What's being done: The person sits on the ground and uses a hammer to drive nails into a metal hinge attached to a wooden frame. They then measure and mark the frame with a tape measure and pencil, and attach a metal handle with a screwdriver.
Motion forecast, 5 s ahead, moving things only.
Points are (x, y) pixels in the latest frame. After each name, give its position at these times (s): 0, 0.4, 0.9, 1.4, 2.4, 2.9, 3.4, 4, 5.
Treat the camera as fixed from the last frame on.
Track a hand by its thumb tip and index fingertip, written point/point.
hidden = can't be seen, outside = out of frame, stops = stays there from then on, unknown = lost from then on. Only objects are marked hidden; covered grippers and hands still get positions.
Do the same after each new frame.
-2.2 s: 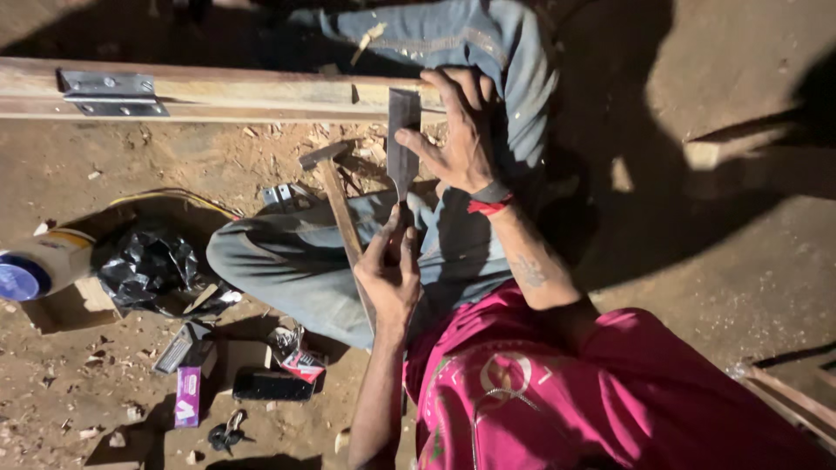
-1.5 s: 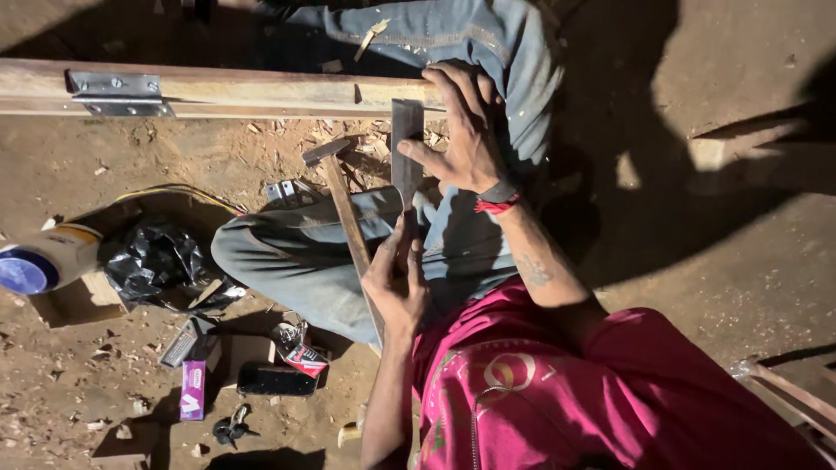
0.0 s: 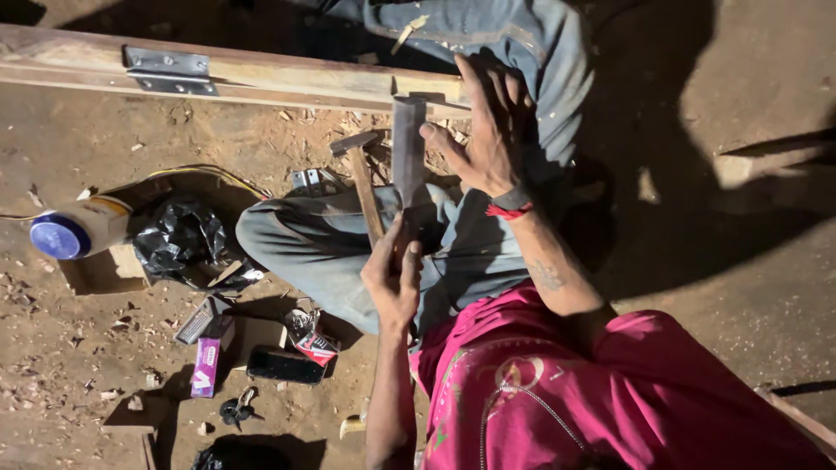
chisel with orange handle: (408, 189) (409, 185) (408, 176) (406, 172) (284, 141) (302, 136) stops
metal hinge: (311, 180) (311, 180) (311, 180) (311, 180) hidden hidden hidden (381, 137) (420, 94)
left hand: (411, 245)/(397, 217) (416, 243)/(402, 217) (415, 229)/(401, 204) (410, 231)/(399, 198) (309, 126)/(302, 113) (303, 153)/(278, 139) (293, 153)/(283, 151) (384, 150)/(370, 149) (411, 89)/(399, 110)
right hand: (422, 131)/(463, 56) (394, 144)/(436, 52) (402, 122)/(433, 67) (402, 129)/(433, 70) (427, 67)/(433, 57) (472, 42)/(467, 20) (527, 76)/(528, 49) (420, 184)/(405, 145) (438, 81)/(442, 70)

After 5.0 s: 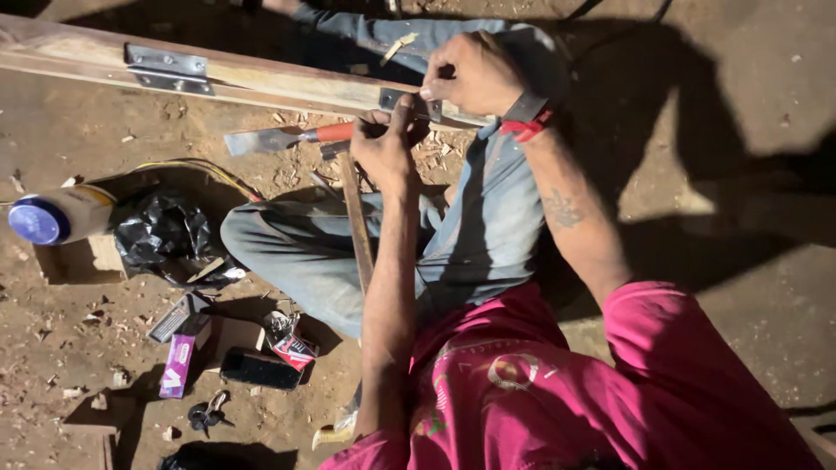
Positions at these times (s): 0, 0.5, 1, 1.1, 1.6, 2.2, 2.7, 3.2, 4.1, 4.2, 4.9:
metal hinge: (410, 104) (410, 104) (417, 102) (418, 102) (421, 100) (358, 171) (419, 102) stops
left hand: (401, 99)/(390, 118) (399, 97)/(384, 115) (407, 95)/(396, 112) (408, 95)/(397, 113) (413, 94)/(401, 111) (355, 166)/(347, 171) (398, 98)/(395, 116) (403, 91)/(398, 114) (399, 94)/(391, 116) (399, 92)/(392, 115) (401, 90)/(393, 109)
right hand: (427, 92)/(431, 82) (442, 98)/(429, 84) (400, 84)/(398, 72) (395, 91)/(388, 68) (393, 87)/(395, 71) (389, 79)/(386, 66) (399, 86)/(402, 69) (401, 79)/(400, 67) (432, 97)/(413, 77) (440, 99)/(414, 79) (448, 100)/(418, 70)

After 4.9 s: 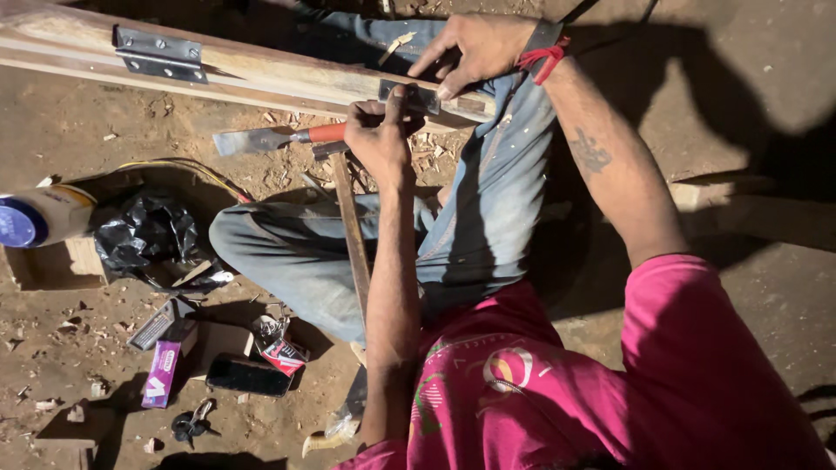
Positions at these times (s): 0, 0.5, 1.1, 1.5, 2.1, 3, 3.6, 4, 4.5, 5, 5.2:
metal hinge: (410, 98) (418, 91) (395, 169) (389, 174) (386, 177) (407, 116) (404, 109) (406, 110) (419, 134) (412, 128) (416, 123)
left hand: (395, 91)/(387, 110) (404, 85)/(395, 108) (396, 172)/(391, 167) (393, 177)/(380, 165) (371, 181)/(360, 146) (389, 122)/(386, 118) (390, 108)/(383, 115) (392, 119)/(384, 112) (402, 148)/(394, 136) (389, 136)/(370, 109) (398, 147)/(383, 123)
right hand: (442, 102)/(412, 72) (405, 71)/(392, 54) (418, 160)/(411, 149) (409, 183)/(403, 179) (402, 166)/(391, 131) (465, 77)/(464, 59) (419, 94)/(423, 83) (419, 93)/(420, 81) (435, 125)/(430, 115) (420, 130)/(424, 119) (423, 140)/(424, 132)

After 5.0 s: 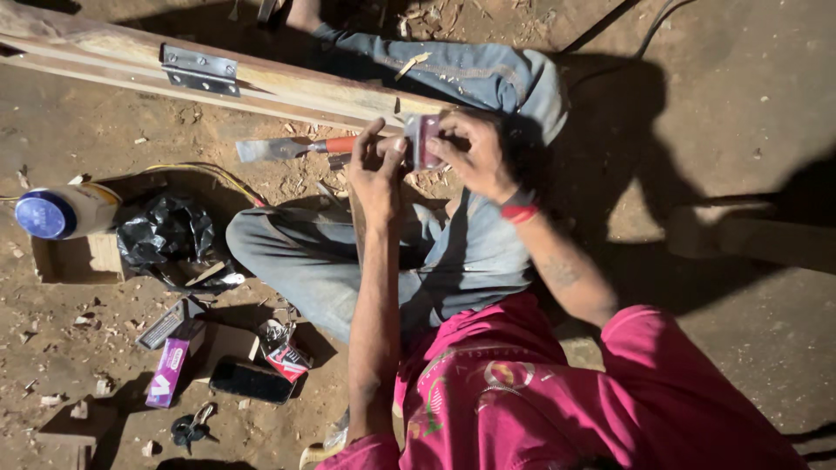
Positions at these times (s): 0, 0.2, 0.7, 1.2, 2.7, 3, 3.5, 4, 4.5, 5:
metal hinge: (423, 142) (428, 137) (421, 129) (418, 120) (421, 113) (419, 112) (415, 107) (418, 116) stops
small metal nail: hidden hidden hidden hidden hidden (371, 127) (439, 103) (444, 108) (474, 81) (428, 102)
left hand: (402, 148)/(385, 123) (409, 159)/(396, 136) (390, 151)/(402, 113) (396, 141)/(404, 105) (251, 269)/(246, 276) (373, 145)/(367, 126) (436, 125)/(436, 95) (395, 146)/(404, 101) (392, 135)/(400, 109) (403, 131)/(405, 106)
right hand: (431, 144)/(436, 134) (433, 154)/(434, 147) (441, 155)/(446, 144) (433, 130)/(433, 113) (440, 121)/(443, 112) (441, 121)/(438, 110) (445, 114)/(445, 104) (450, 106)/(450, 104) (490, 69)/(493, 73) (433, 103)/(435, 92)

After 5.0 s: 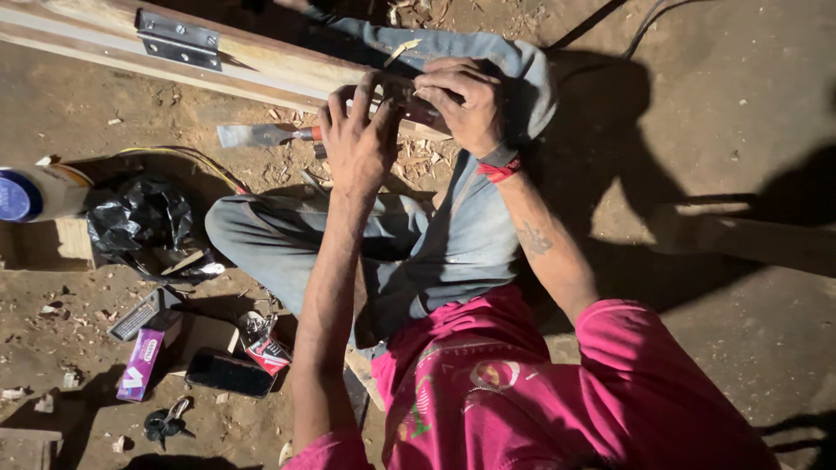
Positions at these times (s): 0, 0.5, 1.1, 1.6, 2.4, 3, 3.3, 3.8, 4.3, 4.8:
hammer with wooden handle: (333, 265) (333, 265) (333, 265) (333, 265) (381, 202) (401, 179) (412, 167) (388, 174) (392, 171) (408, 157)
left hand: (391, 120)/(394, 95) (387, 127)/(393, 100) (387, 123)/(391, 98) (351, 159)/(335, 116) (387, 238)/(354, 187) (388, 227)/(360, 183) (388, 220)/(360, 170) (377, 220)/(351, 172) (373, 211)/(352, 163) (365, 210)/(349, 169)
right hand: (422, 91)/(424, 81) (426, 89)/(423, 79) (424, 92)/(415, 83) (432, 89)/(422, 84) (415, 97)/(419, 50) (413, 103)/(425, 42) (410, 99)/(426, 39) (412, 104)/(416, 51) (427, 120)/(427, 105) (420, 117)/(423, 109)

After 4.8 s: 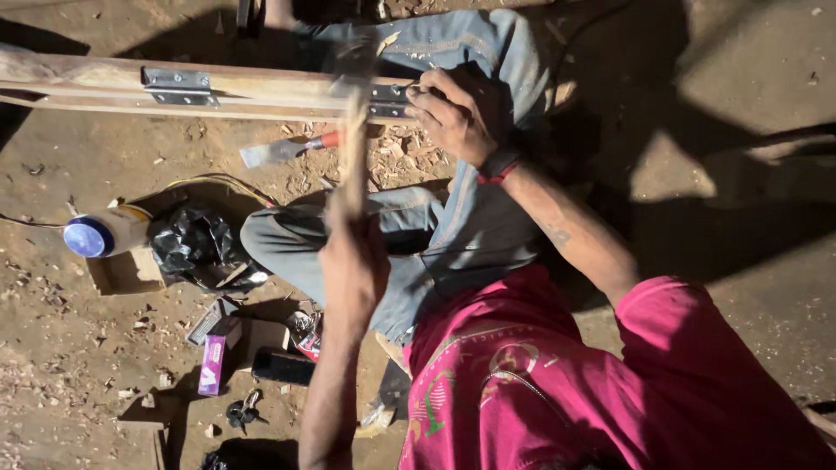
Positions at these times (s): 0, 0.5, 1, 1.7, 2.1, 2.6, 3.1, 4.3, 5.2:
hammer with wooden handle: (353, 170) (328, 213) (286, 294) (331, 177) (347, 180) (347, 212) (412, 242) (395, 251) (395, 251)
left hand: (366, 211)/(341, 177) (357, 240)/(359, 223) (359, 230)/(341, 212) (351, 223)/(324, 206) (360, 200)/(342, 193) (372, 234)/(364, 233) (434, 214)/(427, 217) (282, 287)/(289, 295) (353, 225)/(345, 222)
right hand: (416, 109)/(417, 100) (412, 108)/(414, 97) (410, 111)/(419, 103) (409, 104)/(417, 102) (413, 102)/(425, 100) (413, 104)/(418, 85) (426, 104)/(413, 71) (429, 124)/(422, 117) (451, 75)/(445, 65)

